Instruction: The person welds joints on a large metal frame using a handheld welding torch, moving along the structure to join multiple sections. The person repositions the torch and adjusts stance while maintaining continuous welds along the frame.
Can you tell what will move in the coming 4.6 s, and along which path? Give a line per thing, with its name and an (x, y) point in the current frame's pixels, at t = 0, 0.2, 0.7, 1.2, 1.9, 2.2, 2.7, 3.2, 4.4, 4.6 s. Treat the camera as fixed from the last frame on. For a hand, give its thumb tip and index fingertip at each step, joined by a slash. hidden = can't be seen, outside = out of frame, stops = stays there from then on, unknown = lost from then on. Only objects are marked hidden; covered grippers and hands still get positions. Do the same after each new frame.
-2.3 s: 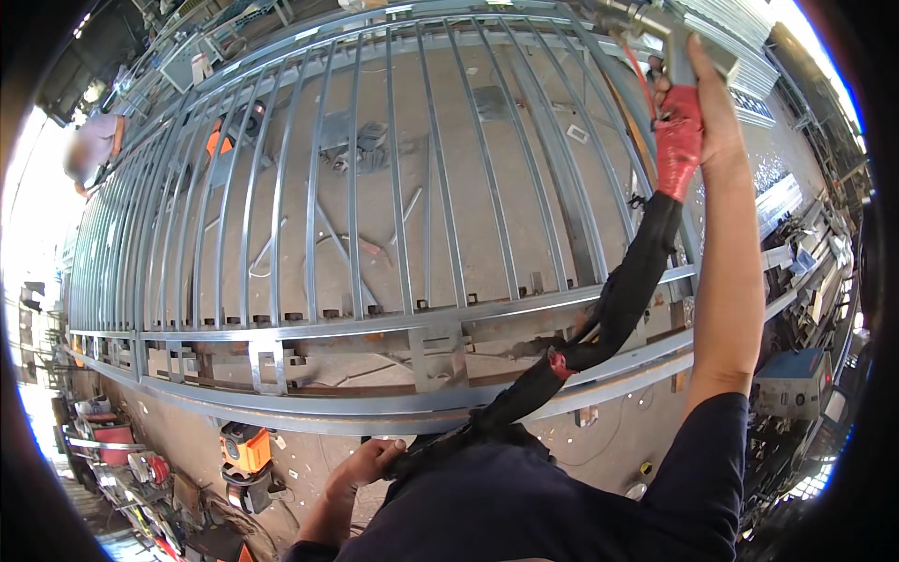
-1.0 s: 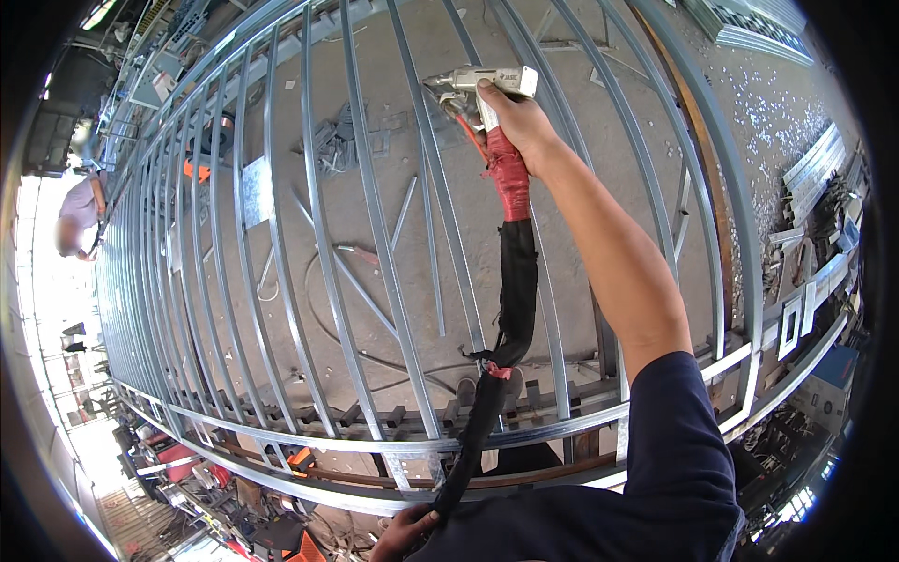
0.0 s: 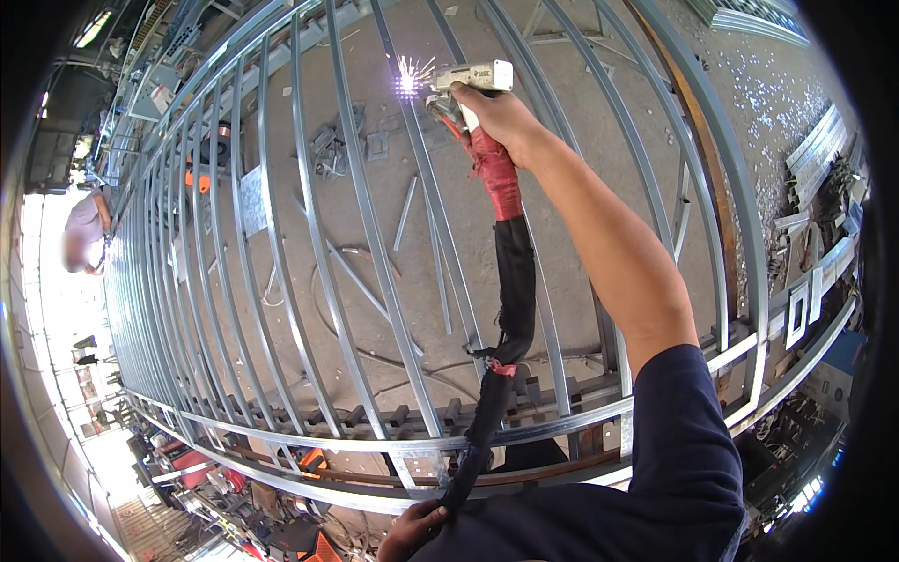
handheld welding torch with red-taped grip: (475, 96) (474, 96) (499, 107) (511, 167) (509, 171) (510, 172) (513, 177) (516, 89) (487, 66) (490, 64)
black sleeved welding cable: (497, 382) (499, 383) (510, 396) (529, 426) (527, 431) (528, 433) (534, 434) (565, 392) (533, 382) (530, 385)
left hand: (447, 509)/(452, 511) (447, 511)/(452, 513) (437, 513)/(442, 515) (432, 525)/(429, 530) (434, 524)/(432, 527) (432, 525)/(432, 524) (433, 525)/(431, 525) (455, 505)/(454, 511) (444, 498)/(458, 504) (441, 498)/(457, 504)
right hand: (451, 88)/(455, 102) (452, 89)/(454, 104) (484, 99)/(482, 117) (499, 163)/(496, 173) (492, 169)/(489, 177) (493, 174)/(491, 182) (498, 181)/(494, 184) (497, 109)/(504, 100) (472, 86)/(503, 82) (473, 86)/(506, 84)

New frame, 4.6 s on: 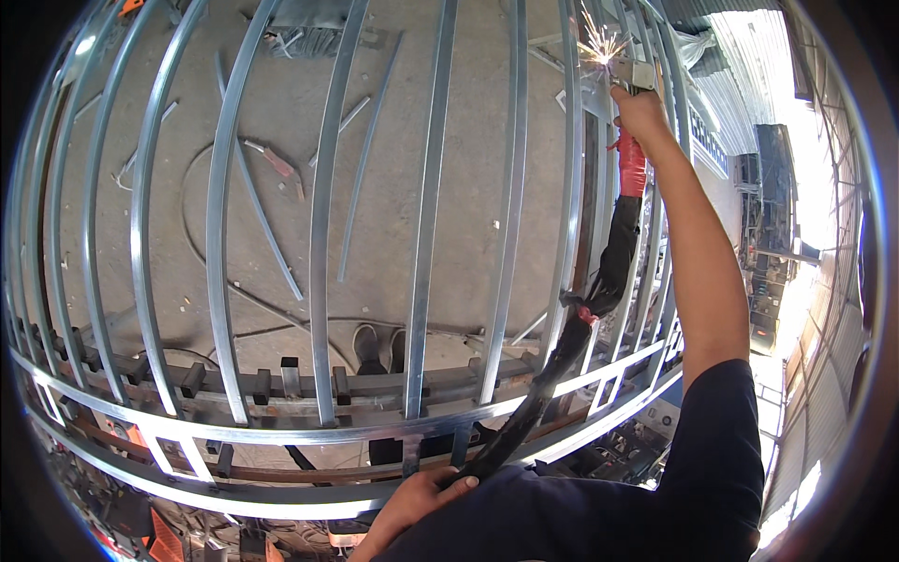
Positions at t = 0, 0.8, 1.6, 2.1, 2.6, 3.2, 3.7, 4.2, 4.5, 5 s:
handheld welding torch with red-taped grip: (632, 86) (659, 115) (643, 153) (644, 154) (644, 158) (666, 167) (770, 315) (706, 415) (653, 416) (527, 368)
black sleeved welding cable: (569, 344) (571, 378) (568, 403) (569, 404) (569, 407) (569, 415) (556, 475) (560, 482) (562, 455) (560, 433)
left hand: (474, 479)/(461, 484) (446, 503)/(431, 509) (439, 512)/(426, 516) (440, 512)/(425, 514) (439, 512)/(426, 513) (436, 515)/(421, 515) (436, 538)/(412, 521) (496, 521)/(469, 507) (517, 491)/(491, 479) (515, 475)/(494, 466)
right hand: (612, 87)/(621, 101) (640, 114)/(645, 121) (623, 158)/(630, 168) (620, 158)/(629, 162) (621, 164)/(630, 170) (649, 172)/(653, 173) (774, 322)/(740, 313) (708, 435)/(696, 404) (654, 440)/(637, 400) (537, 392)/(514, 356)

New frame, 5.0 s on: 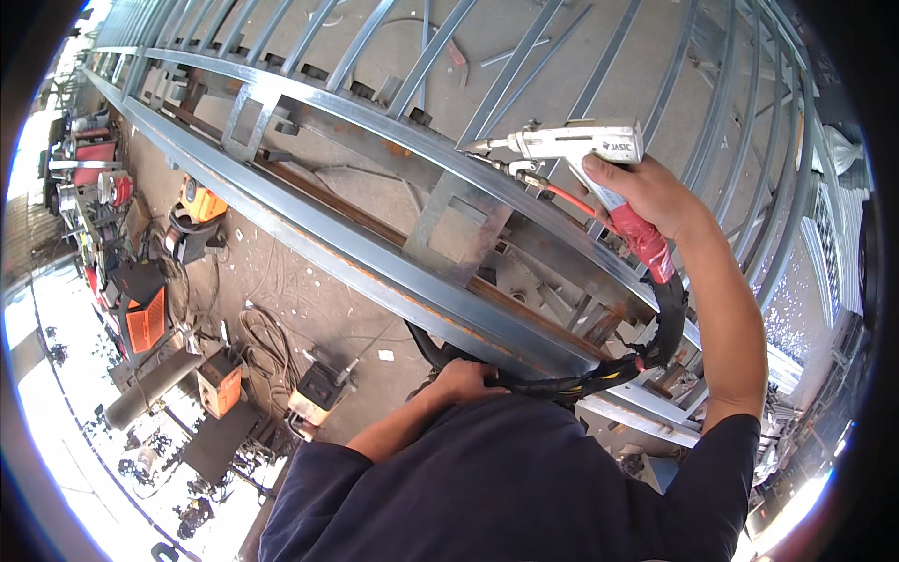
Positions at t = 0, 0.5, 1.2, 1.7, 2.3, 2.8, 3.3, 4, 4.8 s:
handheld welding torch with red-taped grip: (583, 152) (582, 150) (582, 145) (586, 149) (611, 160) (649, 201) (646, 199) (651, 201) (690, 227)
black sleeved welding cable: (576, 385) (584, 387) (593, 383) (596, 383) (594, 381) (608, 393) (612, 391) (614, 391) (628, 402)
left hand: (504, 397)/(491, 380) (508, 393)/(511, 362) (503, 397)/(496, 387) (499, 396)/(496, 390) (508, 398)/(496, 389) (528, 399)/(511, 390) (530, 399)/(513, 390) (533, 399)/(517, 388) (549, 403)/(537, 393)
right hand: (582, 160)/(577, 157) (585, 152)/(577, 164) (583, 151)/(574, 160) (585, 157)/(573, 161) (612, 174)/(604, 172) (650, 217)/(638, 216) (648, 208)/(636, 216) (653, 213)/(640, 219) (697, 242)/(680, 240)

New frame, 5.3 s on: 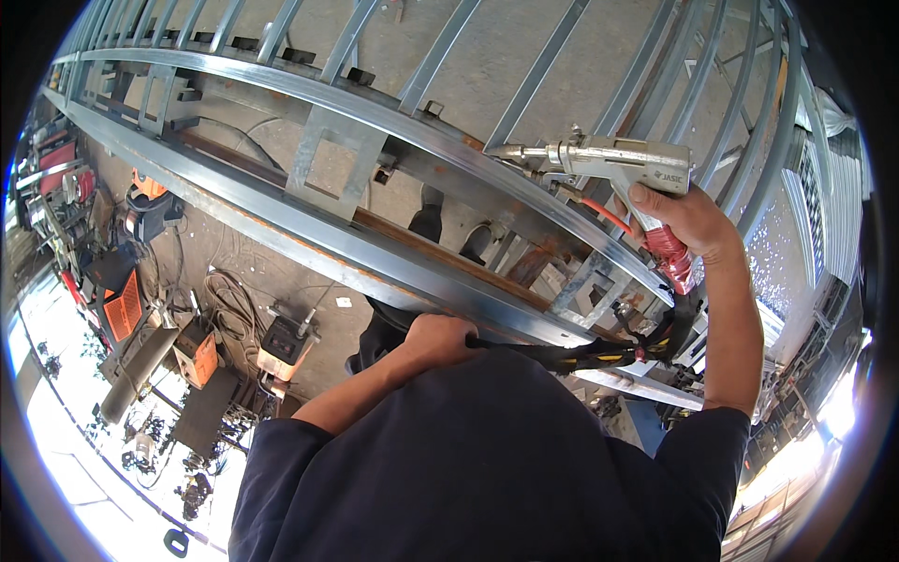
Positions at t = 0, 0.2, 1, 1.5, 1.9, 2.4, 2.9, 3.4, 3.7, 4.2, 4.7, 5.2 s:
handheld welding torch with red-taped grip: (628, 169) (628, 170) (631, 174) (634, 177) (662, 180) (560, 193) (368, 207) (356, 191) (361, 189) (366, 190) (371, 204) (420, 232)
black sleeved welding cable: (569, 358) (570, 358) (569, 357) (572, 356) (569, 353) (514, 337) (453, 335) (433, 333) (432, 329) (435, 327) (435, 330) (442, 340)
left hand: (482, 353)/(470, 341) (482, 354)/(469, 339) (486, 352)/(469, 339) (486, 352)/(470, 340) (484, 349)/(467, 338) (446, 344)/(426, 327) (402, 344)/(390, 328) (384, 336)/(376, 318) (383, 330)/(376, 311) stops
right hand: (634, 190)/(616, 187) (633, 187)/(614, 181) (637, 195)/(620, 180) (637, 201)/(624, 193) (667, 205)/(650, 184) (560, 245)/(564, 176) (392, 233)/(377, 177) (388, 218)/(356, 163) (380, 220)/(364, 161) (379, 223)/(369, 159) (389, 231)/(370, 170) (448, 274)/(427, 208)

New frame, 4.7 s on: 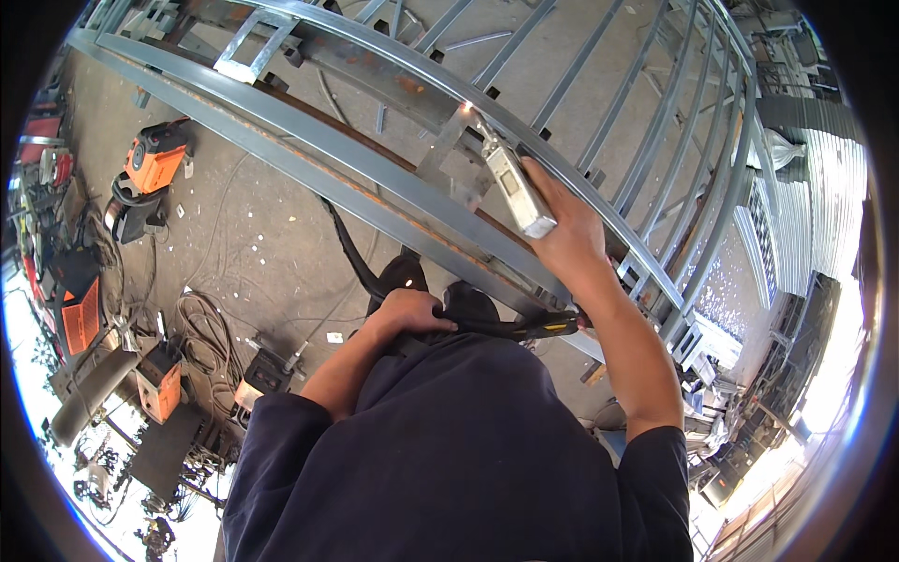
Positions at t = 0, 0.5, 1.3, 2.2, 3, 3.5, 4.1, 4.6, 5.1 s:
handheld welding torch with red-taped grip: (517, 188) (540, 219) (540, 218) (562, 232) (520, 173) (519, 172) (525, 173) (573, 198) (564, 212)
black sleeved welding cable: (500, 329) (505, 339) (506, 338) (518, 351) (542, 338) (548, 336) (550, 337) (575, 344) (567, 350)
left hand: (455, 330)/(434, 317) (455, 333)/(435, 318) (459, 334)/(438, 319) (463, 345)/(443, 330) (458, 343)/(441, 332) (461, 343)/(441, 333) (465, 344)/(444, 332) (484, 343)/(469, 335) (488, 343)/(470, 336)
right hand: (525, 214)/(528, 160) (555, 255)/(554, 198) (550, 245)/(553, 196) (555, 264)/(569, 208) (521, 187)/(501, 173) (521, 189)/(503, 175) (529, 192)/(506, 178) (583, 213)/(563, 211) (568, 232)/(555, 224)

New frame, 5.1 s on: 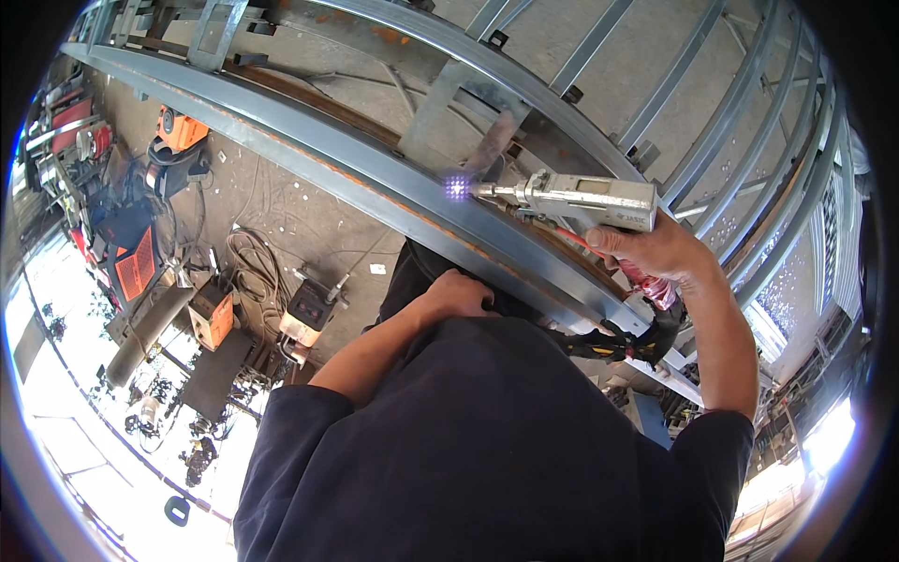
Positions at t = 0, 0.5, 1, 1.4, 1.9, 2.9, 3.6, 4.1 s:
handheld welding torch with red-taped grip: (590, 205) (591, 206) (594, 209) (600, 220) (724, 345) (720, 467) (778, 388) (746, 242)
black sleeved welding cable: (583, 344) (582, 347) (584, 348) (576, 341) (546, 358) (570, 392) (638, 401) (640, 378)
left hand: (498, 321)/(485, 306) (499, 322)/(488, 305) (502, 322)/(488, 305) (498, 322)/(483, 307) (470, 332)/(457, 311) (538, 390)/(523, 367) (611, 396)/(599, 379) (605, 379)/(596, 361)
right hand: (585, 238)/(580, 214) (585, 238)/(575, 210) (588, 241)/(579, 214) (598, 255)/(590, 213) (699, 371)/(720, 338) (713, 475)/(721, 459) (774, 406)/(776, 380) (751, 261)/(738, 236)

